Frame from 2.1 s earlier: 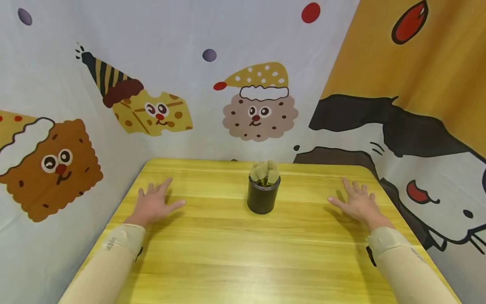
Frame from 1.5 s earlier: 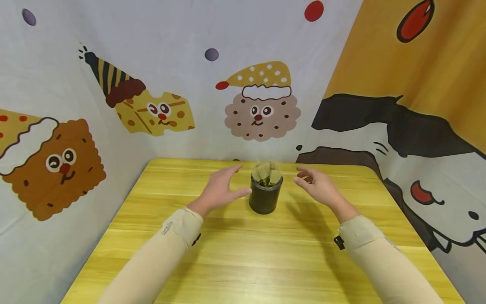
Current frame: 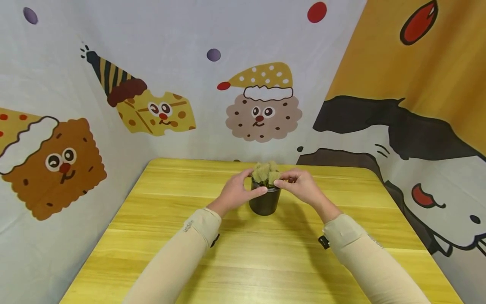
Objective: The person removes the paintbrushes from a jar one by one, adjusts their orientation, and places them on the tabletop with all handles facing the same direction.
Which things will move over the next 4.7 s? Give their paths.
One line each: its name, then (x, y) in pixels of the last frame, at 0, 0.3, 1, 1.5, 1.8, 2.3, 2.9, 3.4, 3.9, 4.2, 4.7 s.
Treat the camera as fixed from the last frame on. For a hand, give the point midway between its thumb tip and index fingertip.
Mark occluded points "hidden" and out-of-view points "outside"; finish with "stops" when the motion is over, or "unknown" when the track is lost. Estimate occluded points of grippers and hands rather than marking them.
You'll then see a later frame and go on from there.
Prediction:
narrow yellow-handled paintbrush: (273, 178) (271, 178) (268, 179) (275, 171) (296, 156) (301, 198) (293, 217) stops
right hand: (277, 182) (275, 184) (270, 185) (283, 162) (307, 148) (304, 183) (299, 203) (299, 205) (298, 205) (298, 204) (294, 204)

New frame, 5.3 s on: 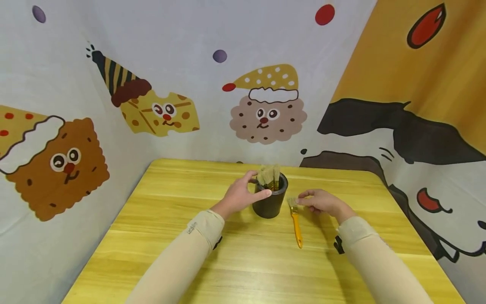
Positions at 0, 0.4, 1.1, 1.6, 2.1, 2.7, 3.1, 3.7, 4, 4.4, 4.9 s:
medium yellow-handled paintbrush: (276, 177) (276, 177) (276, 177) (276, 176) (278, 178) (281, 174) (286, 164) (299, 158) (305, 162) (310, 175) (311, 215)
right hand: (298, 199) (293, 176) (279, 178) (277, 182) (285, 185) (286, 178) (291, 160) (304, 146) (306, 148) (311, 164) (311, 200)

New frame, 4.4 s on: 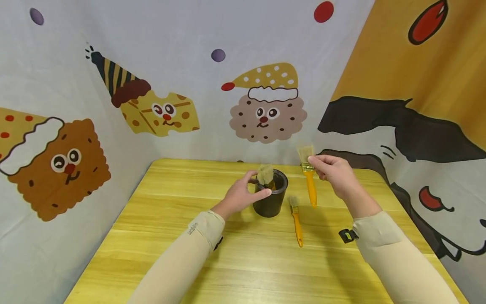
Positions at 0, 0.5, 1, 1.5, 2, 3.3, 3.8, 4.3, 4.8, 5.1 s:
medium yellow-handled paintbrush: (309, 174) (311, 214) (309, 221) stops
right hand: (311, 163) (311, 200) (312, 208) (312, 210) (312, 209) (309, 184) (286, 174) (275, 178) (273, 184) (272, 185)

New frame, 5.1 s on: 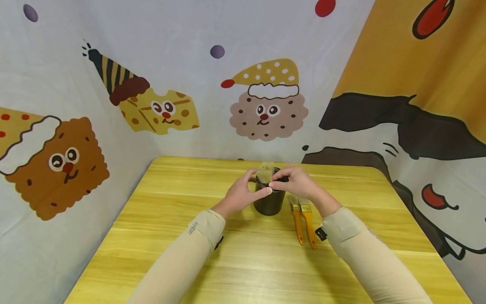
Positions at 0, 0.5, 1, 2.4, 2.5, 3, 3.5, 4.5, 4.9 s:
wide yellow-handled paintbrush: (264, 177) (267, 175) (283, 164) (295, 164) (296, 164) (312, 175) (314, 191) (317, 220) (317, 223)
right hand: (272, 183) (272, 181) (290, 162) (311, 165) (312, 165) (321, 164) (320, 179) (321, 204) (322, 207)

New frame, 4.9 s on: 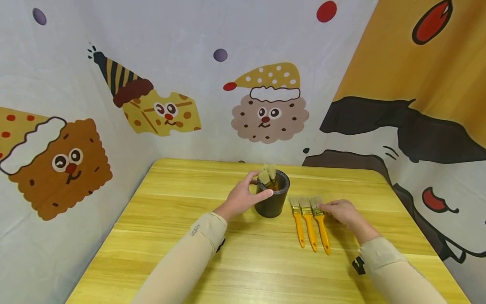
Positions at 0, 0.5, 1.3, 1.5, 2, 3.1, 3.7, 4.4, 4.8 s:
slim yellow-handled paintbrush: (273, 177) (273, 177) (273, 177) (273, 177) (273, 177) (270, 175) (270, 175) (271, 174) (279, 168)
right hand: (323, 209) (325, 213) (323, 207) (324, 201) (296, 175) (273, 182) (275, 183) (274, 176) (281, 163)

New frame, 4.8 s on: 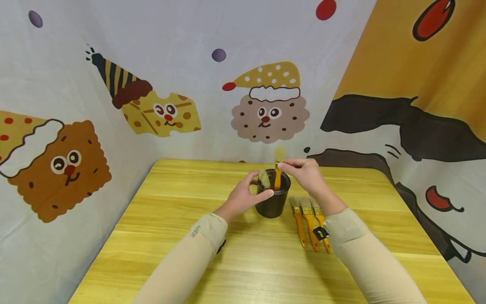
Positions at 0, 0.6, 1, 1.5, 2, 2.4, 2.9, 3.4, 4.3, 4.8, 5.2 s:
slim yellow-handled paintbrush: (279, 168) (303, 159) (338, 195) (336, 222) (333, 224) (334, 224) (334, 224) (334, 224) hidden hidden hidden
right hand: (281, 164) (312, 156) (340, 186) (336, 212) (333, 214) (334, 213) (334, 212) (330, 190) (275, 171) (271, 180) (270, 187)

